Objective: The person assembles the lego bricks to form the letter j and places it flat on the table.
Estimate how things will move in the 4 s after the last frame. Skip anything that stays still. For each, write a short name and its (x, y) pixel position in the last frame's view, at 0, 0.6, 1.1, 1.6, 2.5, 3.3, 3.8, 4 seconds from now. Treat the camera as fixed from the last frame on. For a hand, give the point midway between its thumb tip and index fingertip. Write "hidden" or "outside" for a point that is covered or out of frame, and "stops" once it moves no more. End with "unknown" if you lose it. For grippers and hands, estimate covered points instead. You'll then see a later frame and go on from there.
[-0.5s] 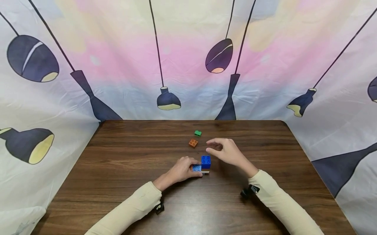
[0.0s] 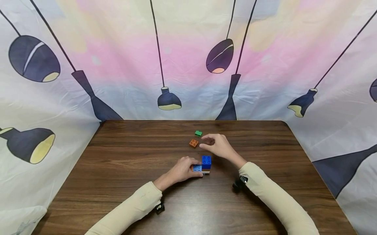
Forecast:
orange square lego brick: (194, 143) (194, 143) (194, 142) (194, 143) (200, 140) (204, 143) (206, 149) (207, 151)
right hand: (196, 142) (190, 144) (188, 144) (189, 145) (195, 142) (198, 144) (200, 150) (201, 152)

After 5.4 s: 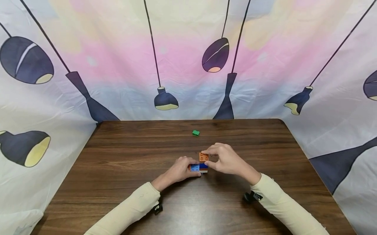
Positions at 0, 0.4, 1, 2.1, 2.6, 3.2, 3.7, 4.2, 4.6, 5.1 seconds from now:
orange square lego brick: (204, 157) (204, 157) (205, 157) (204, 155) (203, 149) (203, 142) stops
blue, white and orange lego assembly: (200, 167) (200, 167) (200, 167) (200, 167) (200, 165) (199, 162) (199, 160) stops
left hand: (196, 169) (196, 169) (196, 169) (189, 167) (185, 167) (185, 162) (185, 160) stops
right hand: (199, 159) (199, 159) (199, 158) (200, 156) (201, 149) (200, 145) (199, 143) (198, 144) (198, 144) (199, 140)

